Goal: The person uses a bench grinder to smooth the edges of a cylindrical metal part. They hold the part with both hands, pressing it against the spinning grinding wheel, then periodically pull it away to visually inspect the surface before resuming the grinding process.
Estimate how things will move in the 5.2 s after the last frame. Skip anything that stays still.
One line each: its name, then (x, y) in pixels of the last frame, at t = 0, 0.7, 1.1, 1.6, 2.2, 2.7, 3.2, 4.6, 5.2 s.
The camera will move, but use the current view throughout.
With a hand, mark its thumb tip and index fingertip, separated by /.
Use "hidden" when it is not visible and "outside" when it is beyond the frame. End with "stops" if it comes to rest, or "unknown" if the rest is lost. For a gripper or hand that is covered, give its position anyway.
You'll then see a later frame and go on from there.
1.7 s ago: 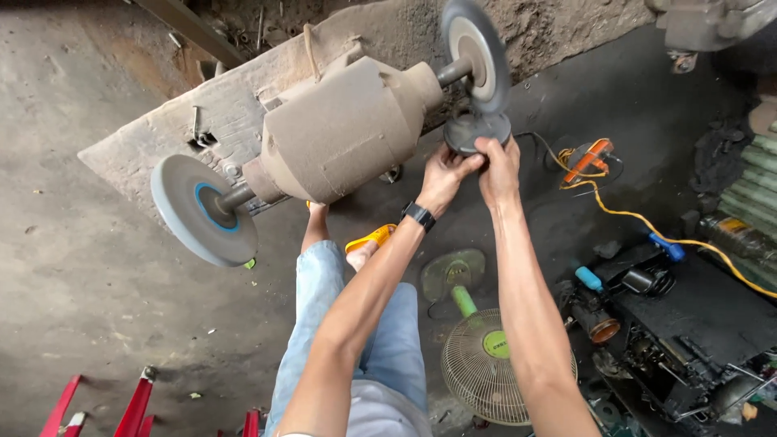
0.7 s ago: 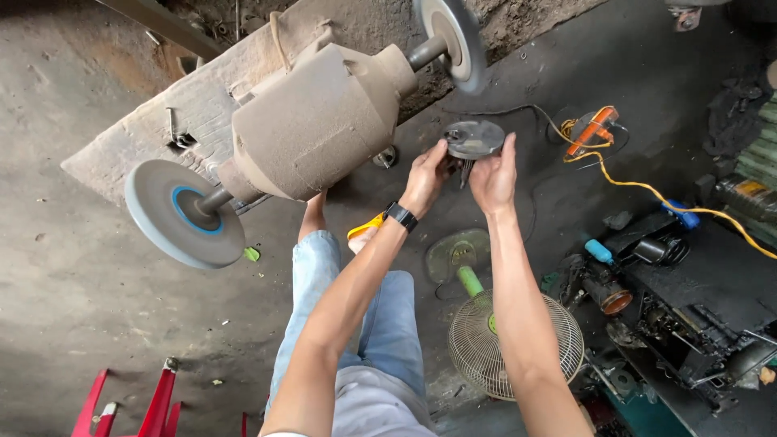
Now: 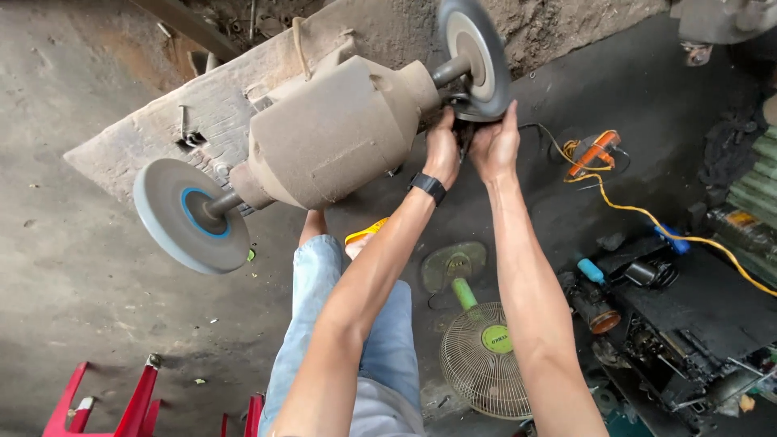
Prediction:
grey metal crankshaft half with pin hole: (478, 112) (471, 213) (478, 164) (492, 113) (470, 150) (467, 156) (476, 130) (495, 125) (481, 145)
left hand: (455, 96)/(456, 101) (456, 174)/(457, 180) (446, 157)/(464, 160) (458, 110)/(473, 107) (438, 138)/(451, 138) (451, 161)/(449, 158) (465, 136)/(463, 132) (470, 132)/(472, 126) (462, 141)/(457, 137)
right hand: (516, 99)/(482, 86) (474, 222)/(478, 195) (449, 186)/(470, 163) (461, 124)/(485, 102) (462, 176)/(468, 159) (465, 175)/(472, 155) (473, 143)/(477, 132) (497, 127)/(502, 122) (523, 131)/(478, 136)

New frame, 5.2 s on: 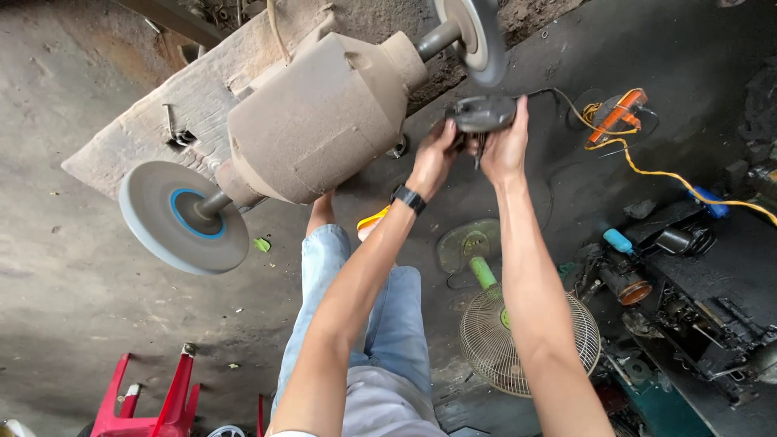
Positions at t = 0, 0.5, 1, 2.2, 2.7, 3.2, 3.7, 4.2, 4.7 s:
grey metal crankshaft half with pin hole: (483, 115) (479, 87) (466, 136) (531, 330) (490, 255) (480, 116) (488, 110) (487, 193) (530, 381)
left hand: (461, 113)/(457, 109) (452, 92)/(466, 102) (431, 123)/(440, 127) (481, 286)/(485, 281) (460, 221)/(466, 222) (471, 112)/(467, 102) (482, 105)/(478, 98) (500, 195)/(460, 191) (528, 388)/(520, 333)
right hand: (528, 96)/(479, 106) (514, 67)/(466, 84) (493, 150)/(482, 137) (570, 365)/(566, 332) (502, 266)/(501, 264) (486, 126)/(483, 130) (492, 115)/(490, 125) (508, 195)/(495, 185) (523, 394)/(509, 367)

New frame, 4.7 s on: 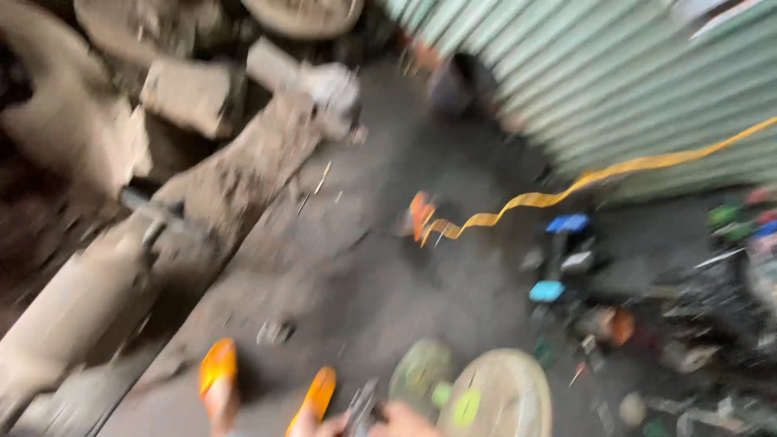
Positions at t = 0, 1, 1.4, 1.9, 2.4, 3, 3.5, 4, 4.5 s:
grey metal crankshaft half with pin hole: (362, 410) (346, 353) (285, 327) (278, 324) stops
metal crankshaft half with shiny shaft: (274, 330) (282, 319) (263, 351) (312, 400) (282, 355) (218, 227) (218, 258) (203, 227) (222, 251)
left hand: (350, 413)/(328, 369) (279, 330)/(279, 333) (252, 347)/(253, 353) (299, 394)/(296, 399) (274, 365)/(265, 332) (212, 242)/(219, 240) (209, 276)/(214, 261) (199, 246)/(202, 237) (224, 272)/(225, 254)
right hand: (366, 430)/(354, 416) (344, 368)/(344, 374) (285, 334)/(280, 340) (316, 387)/(314, 389) (302, 347)/(302, 346) (220, 209)/(234, 216) (237, 240)/(234, 253) (199, 209)/(207, 218) (236, 236)/(232, 246)

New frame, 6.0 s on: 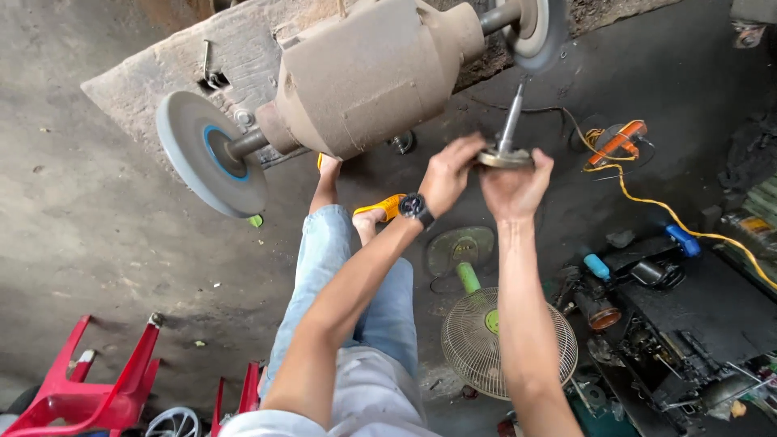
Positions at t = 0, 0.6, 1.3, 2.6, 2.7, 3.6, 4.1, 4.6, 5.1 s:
metal crankshaft half with shiny shaft: (505, 158) (529, 96) (523, 105) (521, 90) (519, 115) (530, 105) (527, 164) (527, 95) (513, 171)
left hand: (475, 155)/(487, 144) (495, 91)/(495, 83) (488, 105)/(481, 89) (492, 87)/(484, 79) (488, 111)/(499, 92) (491, 102)/(494, 84) (505, 168)/(522, 157) (488, 91)/(491, 87) (485, 171)/(499, 161)
right hand: (528, 150)/(509, 144) (553, 75)/(543, 80) (546, 84)/(527, 85) (549, 72)/(525, 73) (544, 104)/(526, 101) (560, 87)/(539, 89) (553, 150)/(524, 145) (553, 77)/(536, 77) (539, 161)/(514, 156)

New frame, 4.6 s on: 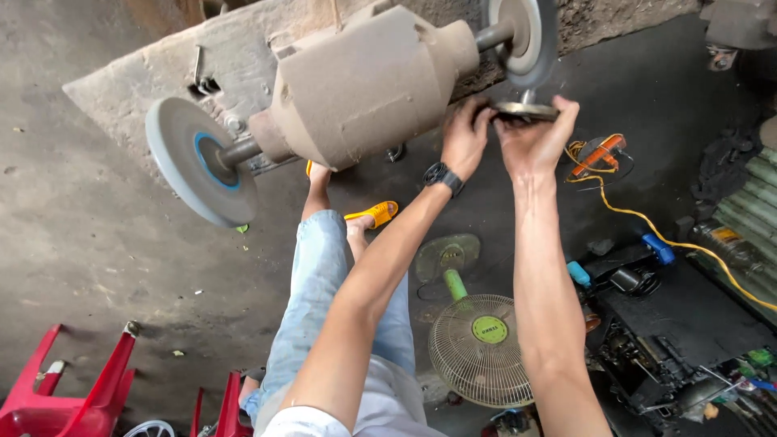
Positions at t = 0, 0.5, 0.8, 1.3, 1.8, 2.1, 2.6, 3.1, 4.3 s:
metal crankshaft half with shiny shaft: (524, 109) (510, 182) (521, 105) (499, 222) (501, 207) (547, 137) (556, 91) (550, 87) (560, 80)
left hand: (487, 104)/(489, 101) (483, 182)/(497, 172) (485, 104)/(485, 107) (461, 224)/(484, 205) (490, 224)/(480, 234) (512, 154)/(509, 142) (513, 100)/(506, 96) (508, 88)/(504, 94) (505, 92)/(506, 99)
right hand: (552, 92)/(533, 92) (537, 173)/(511, 168) (555, 91)/(525, 83) (516, 212)/(508, 202) (494, 247)/(524, 219) (545, 154)/(556, 146) (551, 112)/(552, 120) (546, 114)/(548, 121) (560, 101)/(573, 111)

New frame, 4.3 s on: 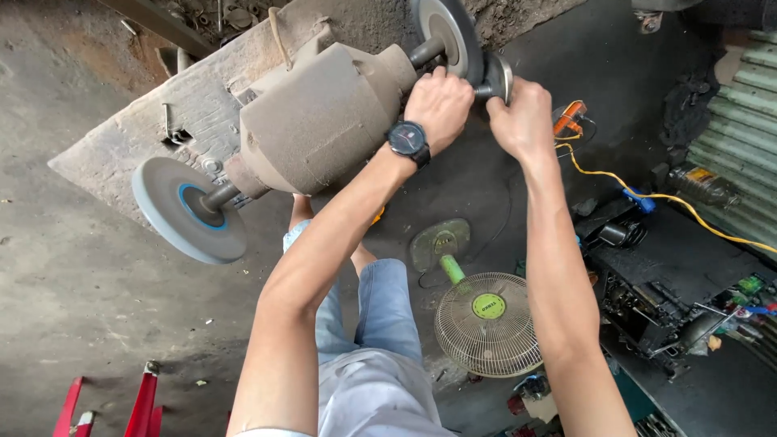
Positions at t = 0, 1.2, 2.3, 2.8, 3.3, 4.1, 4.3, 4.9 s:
metal crankshaft half with shiny shaft: (498, 83) (501, 74) (434, 187) (462, 103) (480, 116) (463, 107) (435, 106) (447, 108)
left hand: (454, 98)/(456, 103) (471, 92)/(459, 85) (421, 190)/(413, 178) (447, 104)/(438, 98) (463, 117)/(456, 111) (446, 114)/(442, 110) (420, 141)/(419, 121) (433, 116)/(423, 113)
right hand: (501, 102)/(513, 110) (487, 105)/(492, 92) (455, 200)/(462, 211) (457, 110)/(453, 118) (470, 122)/(466, 131) (462, 116)/(457, 122) (426, 118)/(426, 131) (443, 116)/(447, 124)

